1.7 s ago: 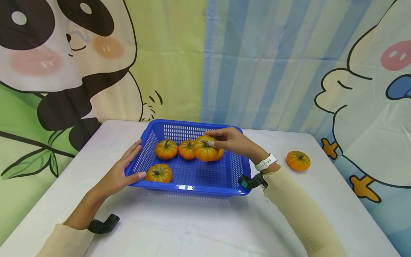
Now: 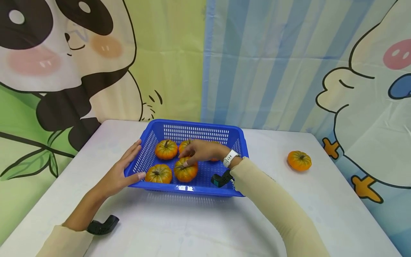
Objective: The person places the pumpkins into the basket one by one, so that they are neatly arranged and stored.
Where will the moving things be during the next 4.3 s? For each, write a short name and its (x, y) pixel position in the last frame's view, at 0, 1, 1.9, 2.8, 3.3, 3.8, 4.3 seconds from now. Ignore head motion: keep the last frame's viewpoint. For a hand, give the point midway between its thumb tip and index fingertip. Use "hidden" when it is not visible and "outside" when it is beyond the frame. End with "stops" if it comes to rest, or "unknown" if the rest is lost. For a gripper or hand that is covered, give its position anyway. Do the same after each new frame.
right hand: (179, 163) (182, 166) (181, 167) (184, 148) (201, 141) (222, 137) (242, 141)

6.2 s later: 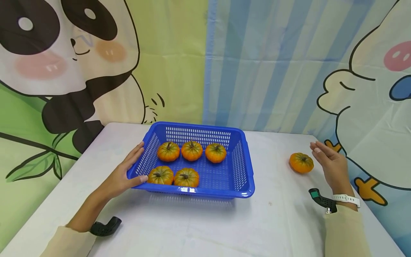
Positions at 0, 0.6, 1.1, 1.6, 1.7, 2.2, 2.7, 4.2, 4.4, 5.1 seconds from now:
small orange pumpkin: (301, 163) (301, 163) (301, 163) (299, 161) (299, 161) (297, 159) (289, 156) (264, 149) (262, 149) (255, 152)
right hand: (315, 145) (316, 154) (310, 157) (308, 157) (308, 157) (305, 154) (298, 151) (271, 141) (269, 141) (260, 143)

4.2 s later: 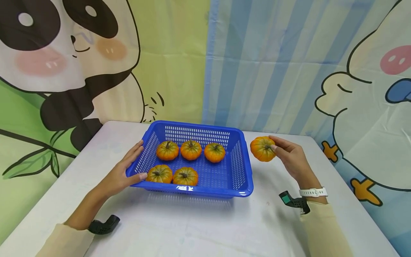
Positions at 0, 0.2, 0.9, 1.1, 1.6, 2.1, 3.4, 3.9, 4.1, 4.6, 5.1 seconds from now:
small orange pumpkin: (263, 148) (261, 148) (254, 152) (251, 152) (243, 151) (227, 152) (211, 166) (210, 175) (211, 176) (215, 179) (214, 179)
right hand: (270, 141) (267, 141) (259, 143) (256, 144) (246, 142) (228, 142) (204, 159) (202, 168) (206, 169) (210, 170) (211, 165)

